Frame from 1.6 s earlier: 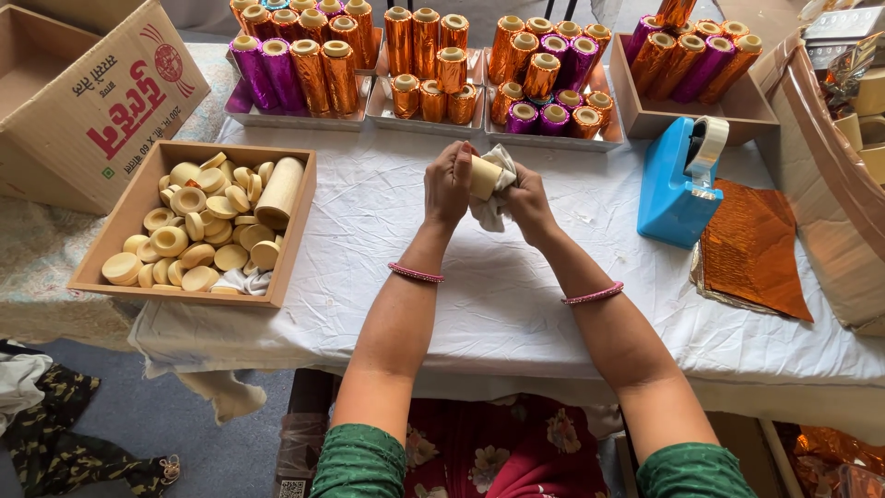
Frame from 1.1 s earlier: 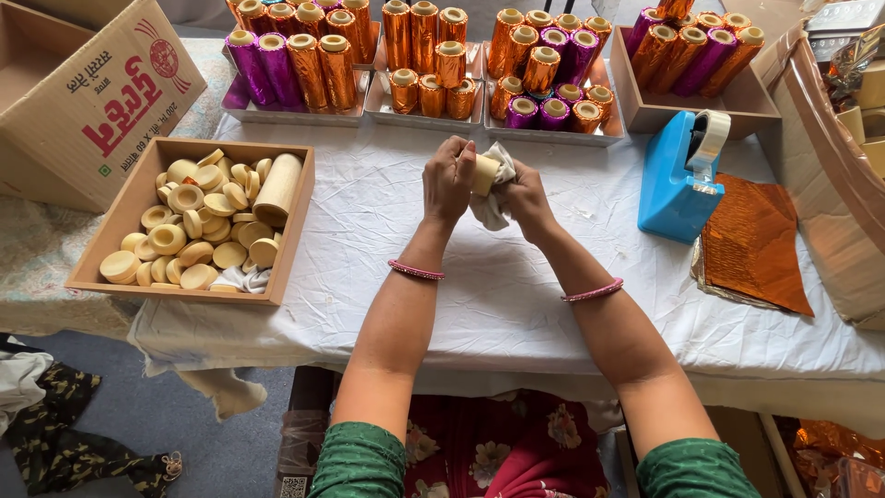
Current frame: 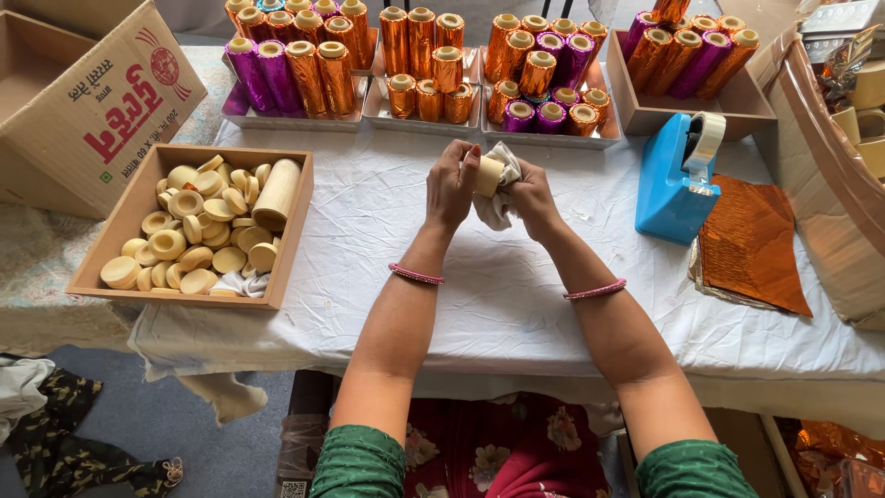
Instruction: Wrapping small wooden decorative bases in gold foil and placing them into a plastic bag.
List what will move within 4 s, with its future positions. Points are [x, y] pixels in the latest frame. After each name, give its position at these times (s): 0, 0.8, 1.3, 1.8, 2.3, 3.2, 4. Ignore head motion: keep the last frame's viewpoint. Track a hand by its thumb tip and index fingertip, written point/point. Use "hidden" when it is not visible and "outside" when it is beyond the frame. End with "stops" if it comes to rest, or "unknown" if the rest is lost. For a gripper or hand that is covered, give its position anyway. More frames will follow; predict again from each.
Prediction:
small wooden cylinder: [484, 176] [479, 178] [474, 151] [486, 152] [513, 178] [488, 159] [487, 171]
white wiping cloth: [501, 184] [497, 180] [506, 172] [529, 155] [532, 154] [518, 155] [501, 158]
left hand: [475, 147]/[475, 154] [478, 149]/[480, 168] [477, 142]/[462, 140] [495, 153]/[483, 121] [526, 187]/[510, 162] [511, 176]/[479, 129] [509, 179]/[495, 149]
right hand: [501, 182]/[489, 167] [494, 175]/[490, 157] [508, 153]/[500, 149] [511, 153]/[520, 147] [559, 139]/[527, 143] [514, 156]/[514, 140] [493, 163]/[495, 139]

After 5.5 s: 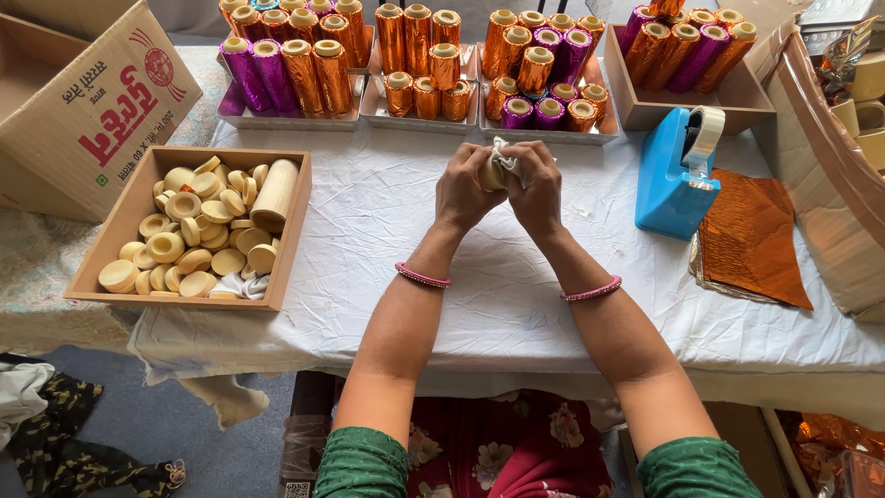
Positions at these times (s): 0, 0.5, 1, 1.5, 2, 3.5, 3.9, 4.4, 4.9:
small wooden cylinder: [491, 173] [484, 163] [469, 170] [482, 189] [530, 187] [472, 154] [478, 167] hidden hidden
white wiping cloth: [506, 160] [507, 164] [497, 171] [632, 191] stops
orange and silver foil sheet: [751, 237] [751, 237] [751, 237] [751, 237] [840, 259] [552, 217] [558, 201] [582, 182] [578, 202]
orange and silver foil sheet: hidden hidden hidden hidden hidden [546, 210] [547, 193] [573, 168] [570, 176]
left hand: [510, 186]/[495, 152] [501, 178]/[489, 141] [489, 182]/[475, 150] [506, 199]/[479, 169] [554, 199]/[536, 165] [498, 151]/[457, 135] [503, 166]/[475, 153] [538, 175]/[535, 174] [527, 166]/[524, 161]
right hand: [508, 168]/[504, 152] [498, 174]/[495, 162] [487, 188]/[484, 168] [697, 167]/[693, 158] [799, 289]/[804, 285] [566, 209]/[571, 192] [574, 194]/[591, 179] [601, 170]/[597, 177] [611, 171]/[600, 176]

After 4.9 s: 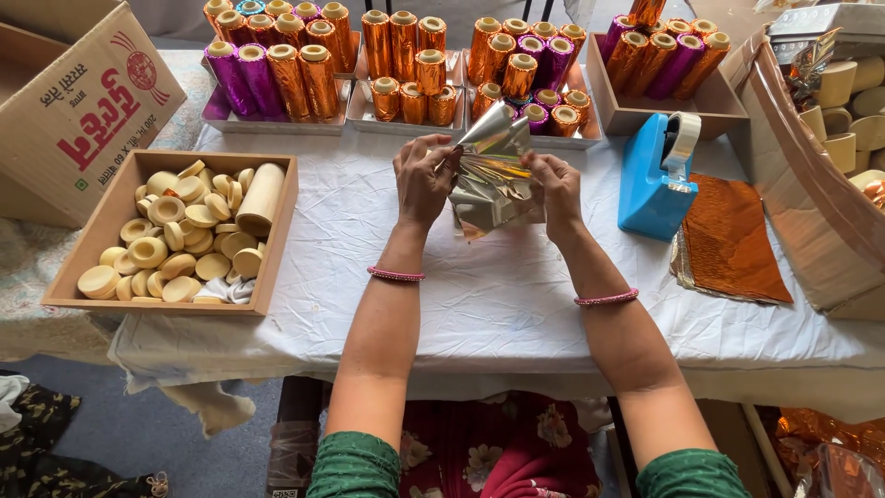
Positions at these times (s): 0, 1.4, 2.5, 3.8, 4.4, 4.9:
white wiping cloth: [540, 173] [540, 173] [540, 173] hidden [528, 178] [535, 143]
orange and silver foil sheet: [491, 183] [486, 191] [506, 186] [479, 185] [483, 189] [476, 217]
orange and silver foil sheet: [498, 163] [567, 146] [748, 234] [713, 235] stops
left hand: [457, 154]/[457, 150] [478, 170]/[447, 131] [480, 195]/[484, 169] [463, 168]/[458, 141] [453, 166]/[458, 131] [456, 189]/[456, 159]
right hand: [534, 159]/[525, 164] [594, 131]/[597, 136] [764, 231]/[794, 209] [498, 176]/[510, 149] [518, 181]/[521, 168] [544, 141]/[542, 130]

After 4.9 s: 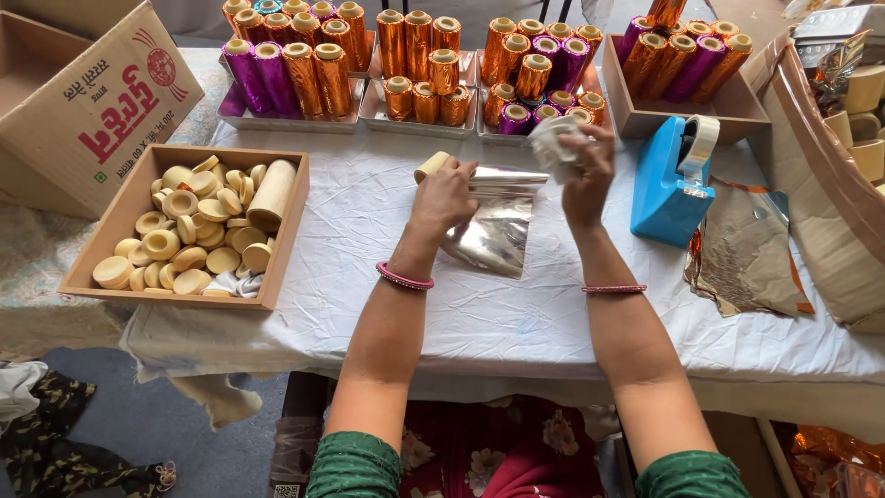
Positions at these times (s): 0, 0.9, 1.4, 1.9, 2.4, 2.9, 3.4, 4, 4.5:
small wooden cylinder: [433, 170] [485, 193] [476, 190] [473, 194] [475, 188] [487, 177] [497, 175] [482, 174] [477, 175]
white wiping cloth: [559, 148] [549, 157] [489, 183] [482, 191] [492, 185] [501, 176] [511, 165] [509, 164] [496, 170]
left hand: [474, 193]/[475, 162] [485, 214]/[484, 177] [482, 209]/[476, 177] [486, 212]/[476, 136] [494, 204]/[476, 126] [486, 169]/[487, 154] [501, 191]/[492, 153] [487, 189]/[486, 149] [489, 190]/[480, 150]
right hand: [567, 146]/[565, 134] [539, 162]/[567, 145] [491, 181]/[498, 160] [480, 196]/[477, 183] [492, 187]/[491, 172] [493, 194]/[494, 174] [518, 167]/[512, 156] [499, 178]/[500, 162] [494, 176]/[497, 164]

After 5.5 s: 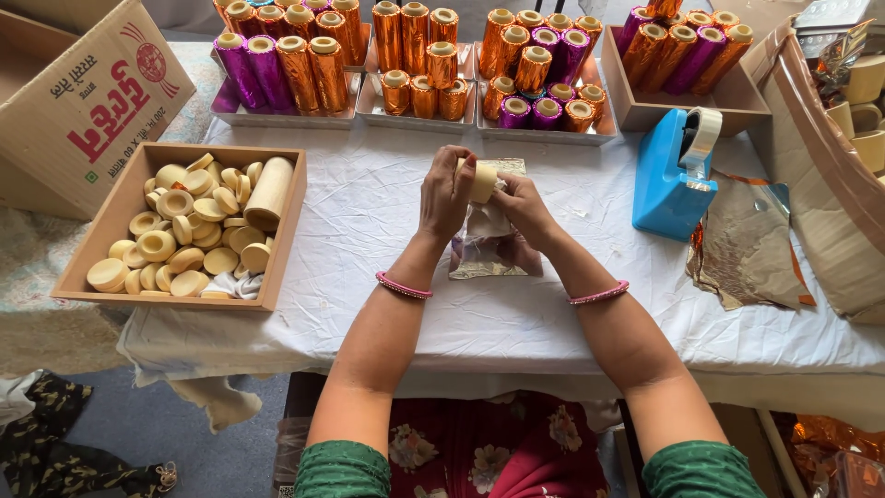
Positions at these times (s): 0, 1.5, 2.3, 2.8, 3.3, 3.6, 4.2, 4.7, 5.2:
small wooden cylinder: [477, 181] [477, 184] [470, 175] [476, 151] [486, 167] [485, 180] [472, 160] [504, 186] [471, 184]
white wiping cloth: [498, 191] [488, 183] [499, 178] [492, 157] [511, 162] [497, 161] [493, 171] [519, 194] [483, 185]
left hand: [473, 158]/[470, 158] [466, 154]/[474, 172] [441, 146]/[473, 163] [477, 161]/[473, 153] [501, 179]/[471, 146] [512, 201]/[495, 161] [500, 177]/[463, 135] [522, 201]/[505, 167] [459, 160]/[469, 167]
right hand: [486, 188]/[480, 183] [494, 188]/[486, 170] [481, 201]/[490, 178] [495, 185]/[492, 162] [523, 162]/[508, 152] [502, 178]/[500, 156] [503, 176]/[500, 164] [523, 163]/[505, 164] [473, 207]/[478, 174]

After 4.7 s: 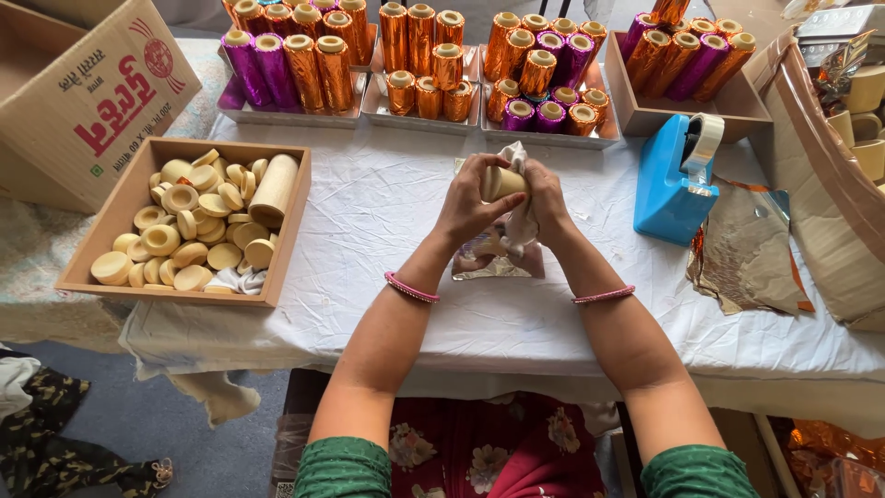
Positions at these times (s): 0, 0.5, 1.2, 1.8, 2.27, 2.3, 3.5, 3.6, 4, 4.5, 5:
small wooden cylinder: [505, 185] [471, 183] [473, 185] [474, 181] [472, 183] [473, 182] [474, 189] [465, 186] [479, 191] [465, 178] [472, 182]
white wiping cloth: [519, 194] [483, 184] [488, 185] [492, 180] [487, 183] [487, 183] [491, 180] [480, 182] [494, 179] [487, 157] [493, 203]
left hand: [522, 200]/[506, 166] [459, 159]/[470, 165] [464, 155]/[468, 163] [466, 157]/[467, 161] [459, 157]/[466, 164] [460, 157]/[465, 164] [462, 160]/[461, 161] [458, 157]/[459, 165] [463, 159]/[464, 166] [440, 150]/[454, 162] [454, 151]/[460, 166]
right hand: [523, 163]/[506, 163] [474, 206]/[479, 172] [486, 186]/[487, 158] [478, 194]/[483, 165] [477, 198]/[479, 169] [480, 195]/[480, 170] [482, 186]/[481, 170] [472, 202]/[475, 171] [492, 183]/[481, 168] [490, 187]/[479, 152] [497, 169]/[486, 167]

